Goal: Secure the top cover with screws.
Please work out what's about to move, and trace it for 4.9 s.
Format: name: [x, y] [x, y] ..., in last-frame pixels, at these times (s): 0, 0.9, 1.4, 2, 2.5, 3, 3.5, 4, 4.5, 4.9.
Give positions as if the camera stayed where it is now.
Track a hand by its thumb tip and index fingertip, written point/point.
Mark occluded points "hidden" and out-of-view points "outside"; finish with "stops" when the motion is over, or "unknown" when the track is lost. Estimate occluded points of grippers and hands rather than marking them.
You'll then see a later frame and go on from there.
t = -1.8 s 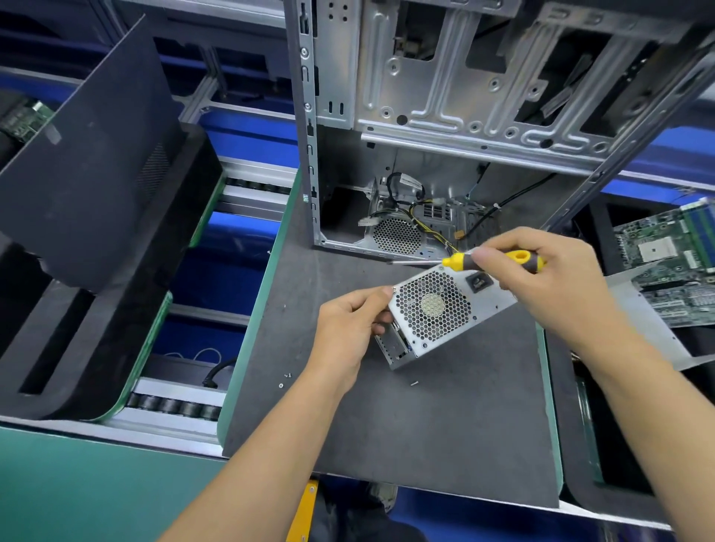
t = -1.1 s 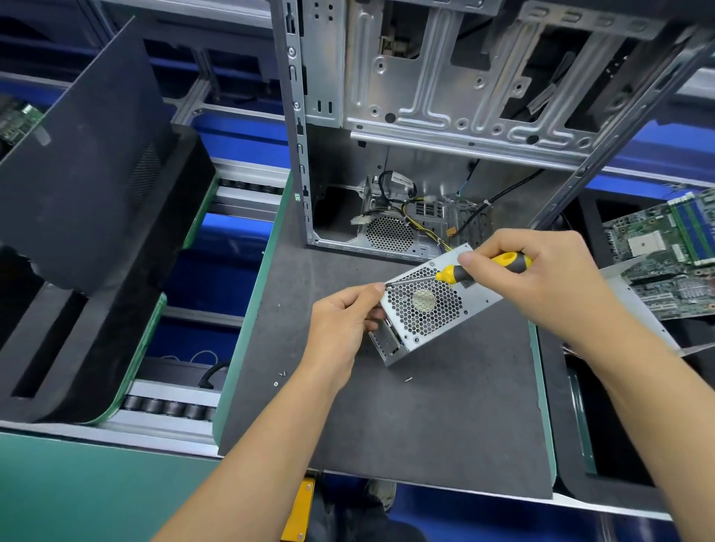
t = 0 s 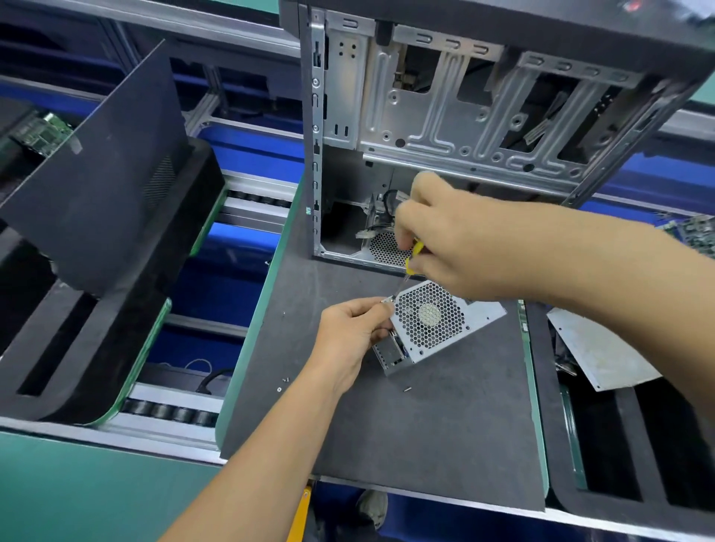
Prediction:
yellow and black screwdriver: [414, 259] [407, 263] [416, 274] [422, 257] [418, 255] [412, 262] [413, 270] [413, 272] [415, 280] [409, 279]
right hand: [404, 258]/[404, 247] [408, 247]/[409, 241] [427, 247]/[437, 253] [420, 267]/[425, 243] [441, 241]/[420, 235] [401, 244]/[409, 238] [412, 241]/[438, 241] [417, 249]/[438, 247] [417, 261]/[446, 256] [402, 243]/[430, 248]

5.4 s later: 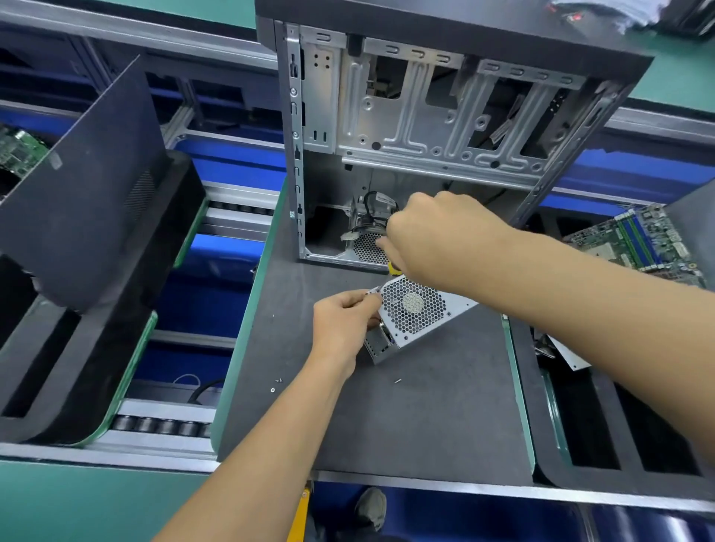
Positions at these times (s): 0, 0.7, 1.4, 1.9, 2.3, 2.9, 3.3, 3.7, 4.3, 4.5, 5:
yellow and black screwdriver: [394, 268] [394, 257] [430, 235] [492, 250] [439, 319] [400, 319] [380, 344] [384, 343] [447, 305] [477, 302] [483, 321]
small silver screw: hidden hidden [330, 382] [348, 365] [363, 352] [386, 330] [393, 333] [400, 336] [410, 341] stops
left hand: [377, 298]/[382, 298] [376, 296]/[382, 297] [331, 340]/[336, 333] [349, 358]/[360, 356] [408, 363]/[400, 348] [382, 334]/[388, 333] [383, 346]/[397, 334] [389, 346]/[401, 337] [407, 343]/[405, 335] stops
right hand: [389, 237]/[418, 241] [401, 257]/[390, 236] [430, 223]/[449, 225] [515, 260]/[505, 275] [414, 364]/[442, 364] [419, 338]/[423, 337] [414, 353]/[416, 343] [430, 353]/[424, 342] [447, 328]/[466, 330] [495, 307]/[497, 307] [509, 301]/[513, 315]

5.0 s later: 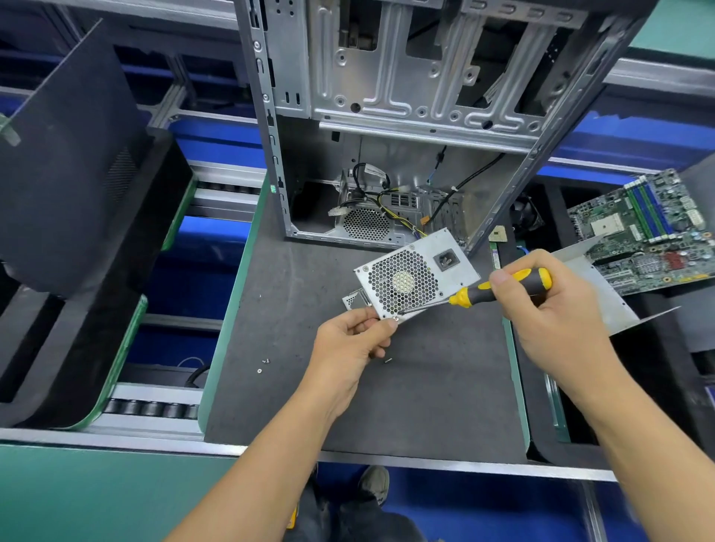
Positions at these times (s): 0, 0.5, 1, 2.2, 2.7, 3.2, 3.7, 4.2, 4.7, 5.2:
yellow and black screwdriver: [469, 296] [451, 291] [412, 291] [438, 265] [444, 274] [440, 276] [406, 275] [420, 273] [403, 270] [430, 310]
small silver screw: [397, 320] [395, 320] [390, 315] [388, 306] stops
left hand: [394, 323]/[392, 315] [393, 324]/[390, 315] [387, 316]/[387, 314] [386, 308]/[387, 309] stops
right hand: [498, 274]/[502, 289] [451, 283]/[468, 274] [384, 274]/[408, 252] [441, 267]/[449, 256] [442, 273]/[453, 265] [434, 272]/[453, 266] [406, 261]/[395, 256] [407, 250]/[411, 241] [395, 269]/[397, 244] [408, 293]/[420, 282]

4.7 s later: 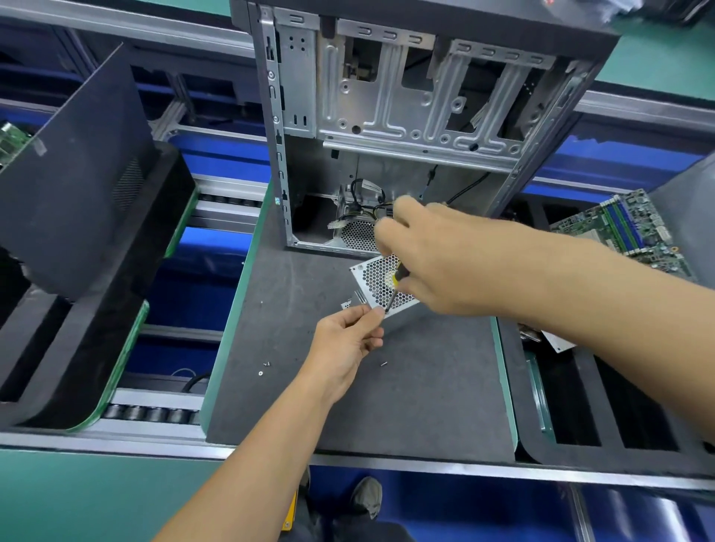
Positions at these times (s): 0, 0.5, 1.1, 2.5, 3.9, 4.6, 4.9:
yellow and black screwdriver: [400, 274] [424, 311] [441, 269] [410, 267] [399, 283] [414, 277] [403, 282]
left hand: [383, 311]/[383, 314] [383, 309]/[384, 312] [384, 307]/[384, 309] [382, 307]/[382, 309] [383, 309]/[381, 311] [358, 314]/[354, 314] [381, 373]/[379, 362]
right hand: [393, 273]/[395, 251] [404, 295]/[415, 285] [454, 234]/[472, 258] [396, 264]/[407, 246] [379, 255]/[421, 249] [388, 254]/[438, 246] [401, 260]/[390, 255]

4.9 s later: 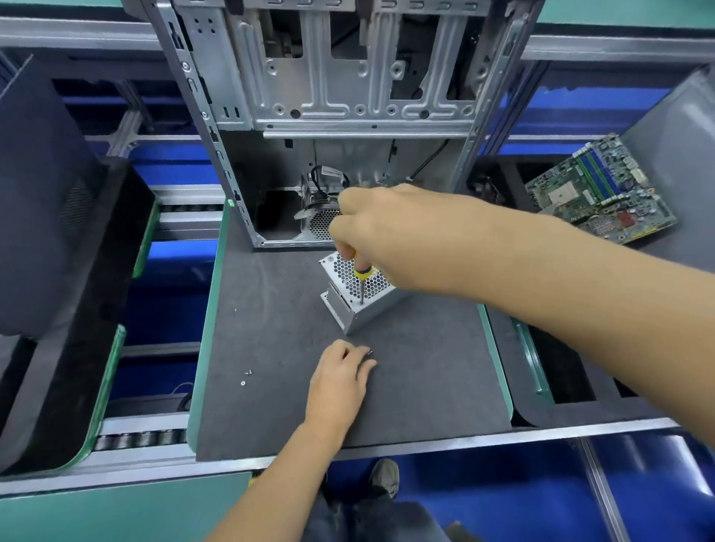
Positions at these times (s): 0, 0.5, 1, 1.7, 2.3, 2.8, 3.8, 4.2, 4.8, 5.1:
yellow and black screwdriver: [363, 270] [399, 213] [446, 257] [412, 249] [387, 262] [400, 265] [467, 230] [473, 249] [442, 230] [421, 229]
small silver screw: [370, 353] [360, 354] [407, 305] hidden hidden hidden [402, 268] stops
left hand: [367, 362]/[364, 352] [364, 354]/[370, 355] [406, 311]/[401, 301] [384, 285]/[379, 263] [389, 279]/[383, 271] [390, 278]/[394, 269] [396, 273]/[394, 265] stops
right hand: [356, 248]/[346, 243] [402, 223]/[420, 206] [410, 306]/[447, 294] [413, 264]/[423, 266] [408, 261]/[416, 254] [412, 268]/[419, 264] [478, 231]/[485, 242] [480, 247]/[485, 245] [450, 220]/[431, 209] [412, 220]/[414, 217]

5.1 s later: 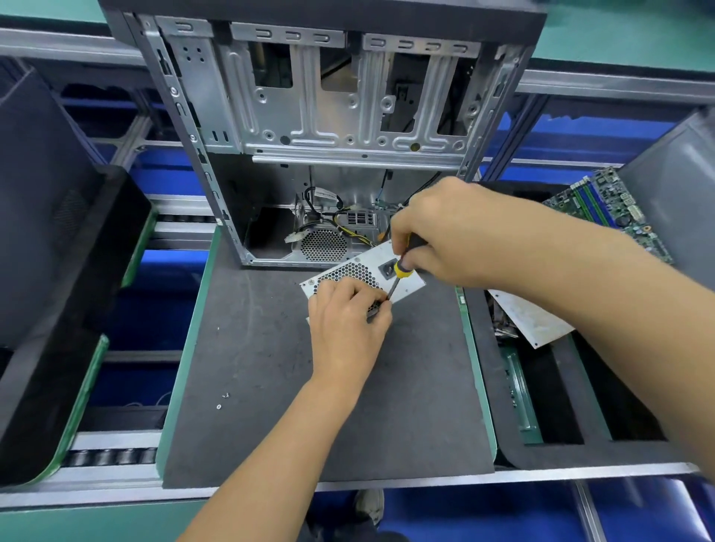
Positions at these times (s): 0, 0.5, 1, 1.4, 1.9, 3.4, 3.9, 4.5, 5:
right hand: [394, 257]/[396, 253] [381, 250]/[402, 229] [405, 255]/[408, 236] [416, 251]/[397, 255] [400, 259]/[411, 243] [382, 259]/[422, 246] [386, 249]/[405, 245] [406, 275]/[443, 271] [403, 266]/[420, 266]

